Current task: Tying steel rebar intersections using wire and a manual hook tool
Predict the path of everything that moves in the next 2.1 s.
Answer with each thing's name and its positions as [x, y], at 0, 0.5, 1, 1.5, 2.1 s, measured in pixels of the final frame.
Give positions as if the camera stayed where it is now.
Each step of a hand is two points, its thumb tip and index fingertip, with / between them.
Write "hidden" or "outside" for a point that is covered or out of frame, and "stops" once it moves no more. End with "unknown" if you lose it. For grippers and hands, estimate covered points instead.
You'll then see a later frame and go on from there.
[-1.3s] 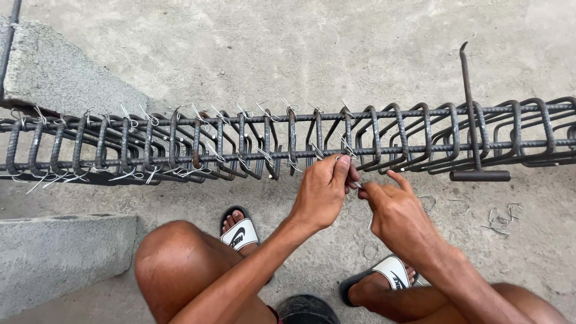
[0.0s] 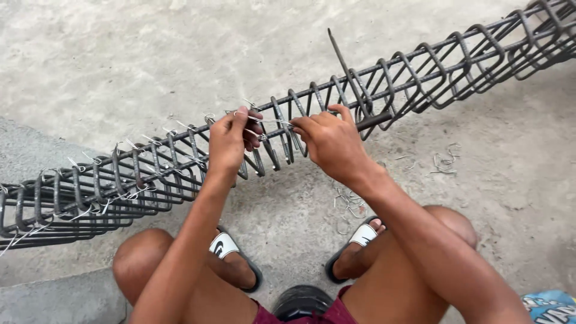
thin silver tie wire: [273, 121] [297, 109] [298, 121] [293, 119] [291, 117]
left hand: [241, 110]/[259, 117] [245, 78]/[242, 84] [264, 107]/[265, 110] [280, 114]/[277, 120] [275, 106]/[271, 108]
right hand: [295, 129]/[294, 123] [317, 119]/[320, 123] [311, 125]/[317, 132] [297, 116]/[301, 123] [294, 117]/[300, 120]

